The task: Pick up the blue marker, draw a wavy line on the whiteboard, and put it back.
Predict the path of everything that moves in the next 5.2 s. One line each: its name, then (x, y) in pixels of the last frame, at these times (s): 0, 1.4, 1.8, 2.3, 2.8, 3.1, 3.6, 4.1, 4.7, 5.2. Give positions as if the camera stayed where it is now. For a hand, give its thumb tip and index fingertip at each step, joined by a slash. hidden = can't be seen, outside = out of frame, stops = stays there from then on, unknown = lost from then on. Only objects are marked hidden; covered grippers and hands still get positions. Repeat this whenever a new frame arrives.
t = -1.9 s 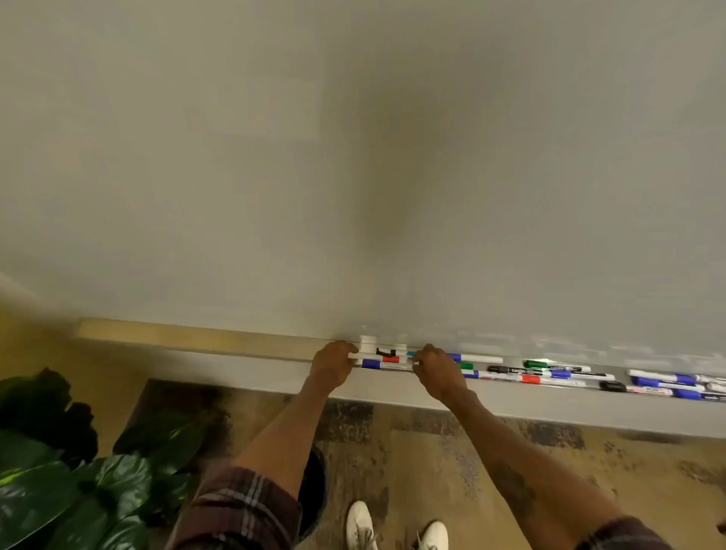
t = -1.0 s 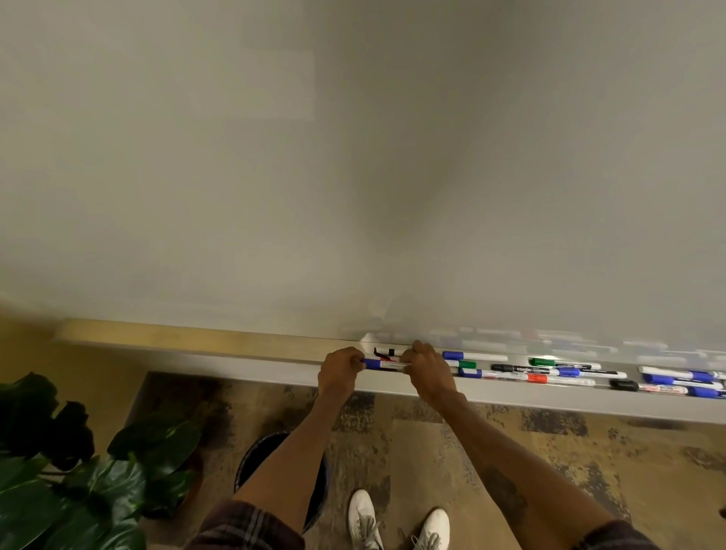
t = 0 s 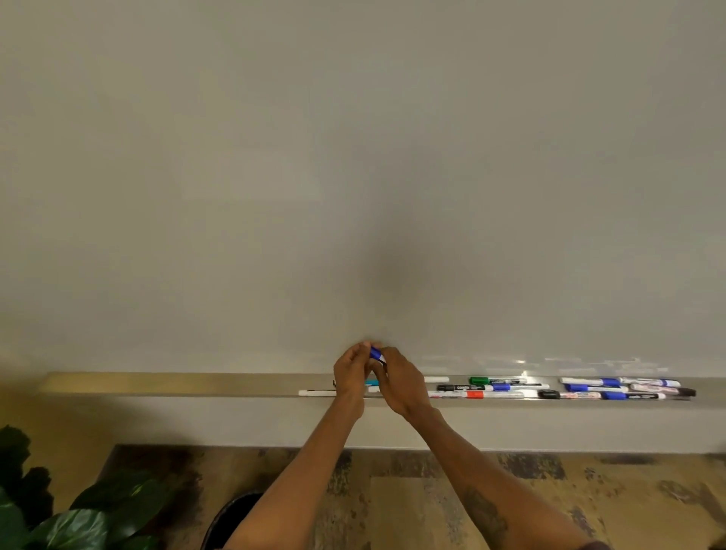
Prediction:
blue whiteboard marker: (381, 359) (429, 154) (435, 21) outside outside outside outside outside outside outside
blue marker cap: (375, 354) (425, 112) outside outside outside outside outside outside outside outside
left hand: (369, 346)/(372, 344) (409, 85)/(425, 87) outside outside outside outside outside outside outside outside
right hand: (377, 357)/(379, 349) (411, 138)/(417, 162) (435, 26)/outside outside outside outside outside outside outside outside

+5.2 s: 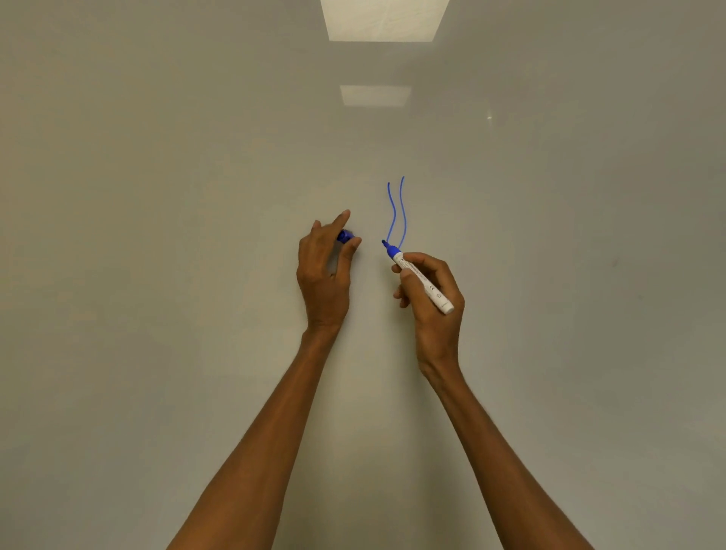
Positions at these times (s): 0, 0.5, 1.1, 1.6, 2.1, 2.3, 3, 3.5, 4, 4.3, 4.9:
blue whiteboard marker: (419, 278) (393, 302) (403, 313) (397, 322) (326, 335) (278, 354) (161, 423) (151, 522) outside outside outside
blue marker cap: (345, 236) (339, 269) (351, 282) (355, 301) (291, 309) (244, 332) (146, 403) (123, 510) outside outside outside
left hand: (352, 242)/(340, 220) (325, 266)/(326, 252) (337, 279)/(337, 265) (335, 297)/(346, 282) (272, 303)/(287, 293) (219, 329)/(234, 314) (113, 402)/(130, 388) (103, 501)/(102, 507) outside outside outside
right hand: (408, 274)/(404, 261) (398, 299)/(380, 288) (405, 310)/(390, 297) (400, 324)/(385, 310) (327, 337)/(312, 323) (279, 356)/(266, 342) (186, 438)/(180, 424) (186, 536)/(184, 522) outside outside outside

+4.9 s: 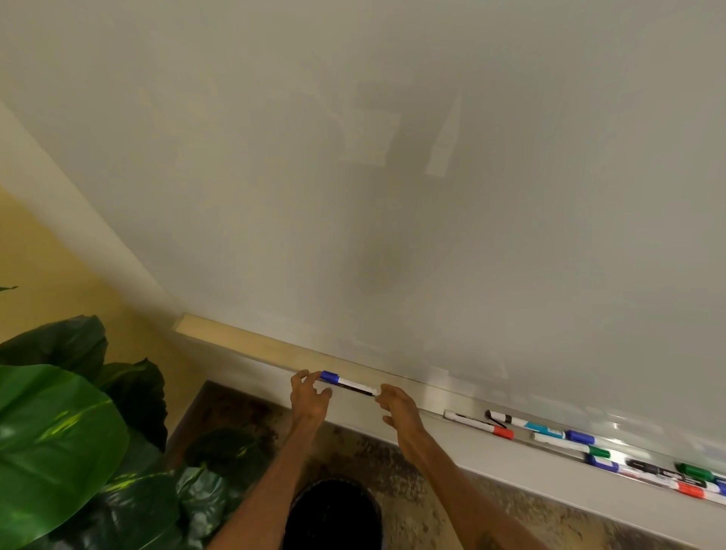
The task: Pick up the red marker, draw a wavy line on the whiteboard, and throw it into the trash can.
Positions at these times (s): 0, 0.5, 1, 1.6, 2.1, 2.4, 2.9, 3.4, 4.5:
blue whiteboard marker: (349, 384) (360, 399) stops
red whiteboard marker: (479, 425) (479, 425) (479, 425) (515, 423) (680, 380) outside outside outside hidden
red marker cap: (504, 433) (504, 433) (504, 433) (537, 420) (682, 359) (725, 325) outside outside hidden
left hand: (329, 392)/(322, 378) (357, 387)/(350, 372) (456, 425)/(441, 407) (482, 420)/(479, 417) (626, 401)/(633, 401) outside outside outside unknown
right hand: (377, 397)/(380, 390) (424, 406)/(420, 393) (522, 444)/(525, 432) (545, 424)/(549, 414) (690, 377)/(675, 357) outside outside outside unknown

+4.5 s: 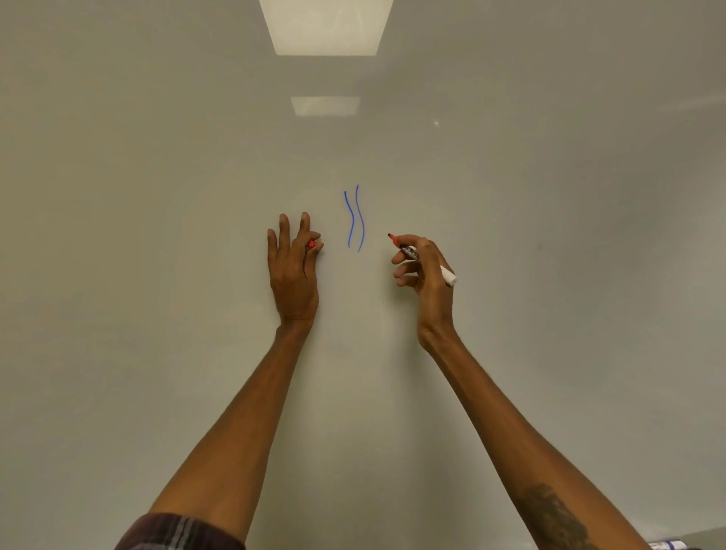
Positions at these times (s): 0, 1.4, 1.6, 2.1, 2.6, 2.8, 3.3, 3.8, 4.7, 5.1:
red whiteboard marker: (422, 260) (390, 280) (397, 290) (366, 314) (339, 339) (330, 349) (279, 406) (211, 537) outside outside
red marker cap: (312, 244) (314, 248) (314, 249) (307, 300) (301, 335) (290, 349) (229, 420) outside outside outside
left hand: (313, 242)/(309, 230) (316, 246)/(318, 242) (317, 249)/(318, 245) (299, 294)/(298, 281) (286, 332)/(292, 322) (275, 345)/(282, 335) (220, 413)/(229, 402) outside outside outside
right hand: (417, 248)/(399, 242) (382, 275)/(378, 260) (388, 285)/(384, 277) (366, 316)/(354, 308) (332, 347)/(326, 337) (319, 359)/(314, 349) (259, 423)/(254, 415) outside outside outside

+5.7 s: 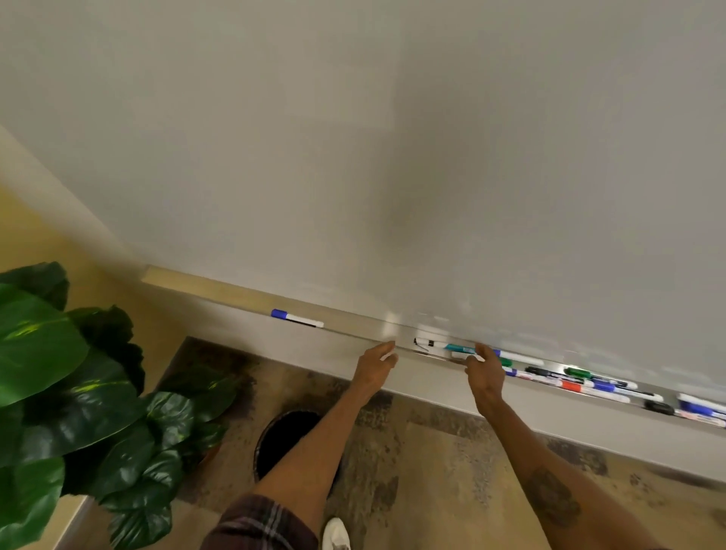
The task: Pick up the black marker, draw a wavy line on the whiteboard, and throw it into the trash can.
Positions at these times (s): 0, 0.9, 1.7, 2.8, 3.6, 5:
black marker with white and teal barrel: (446, 346) (445, 346) (474, 335) (627, 239) outside (658, 108)
black and white marker cap: (424, 341) (425, 342) (461, 321) (601, 179) outside (647, 59)
left hand: (395, 356)/(392, 344) (425, 351)/(416, 337) (457, 315)/(456, 302) (606, 167)/(628, 174) outside outside
right hand: (469, 361)/(475, 347) (475, 357)/(476, 347) (470, 335)/(467, 331) (633, 225)/(605, 237) outside (674, 107)/(666, 78)

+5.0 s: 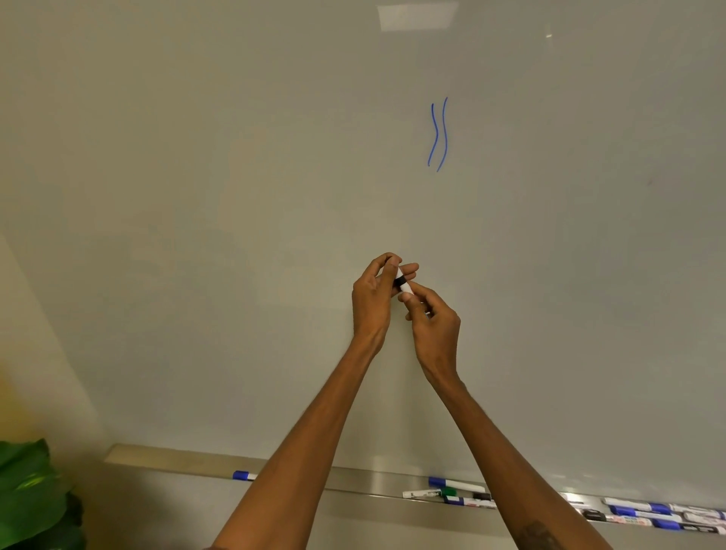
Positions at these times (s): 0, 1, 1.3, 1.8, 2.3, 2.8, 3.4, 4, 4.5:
black marker with white and teal barrel: (410, 295) (386, 317) (379, 319) (376, 326) (379, 349) (364, 347) (318, 402) (236, 503) outside
black and white marker cap: (400, 279) (377, 302) (369, 306) (367, 314) (367, 322) (355, 329) (302, 375) (222, 473) outside
left hand: (392, 260)/(399, 260) (370, 287)/(378, 288) (362, 292)/(370, 293) (361, 302)/(368, 300) (359, 312)/(366, 310) (350, 319)/(355, 317) (297, 366)/(304, 363) (218, 462)/(226, 455) outside
right hand: (409, 295)/(409, 285) (391, 312)/(381, 323) (376, 316)/(376, 318) (375, 321)/(373, 325) (375, 326)/(363, 338) (369, 332)/(356, 349) (312, 377)/(300, 393) (222, 476)/(220, 491) outside

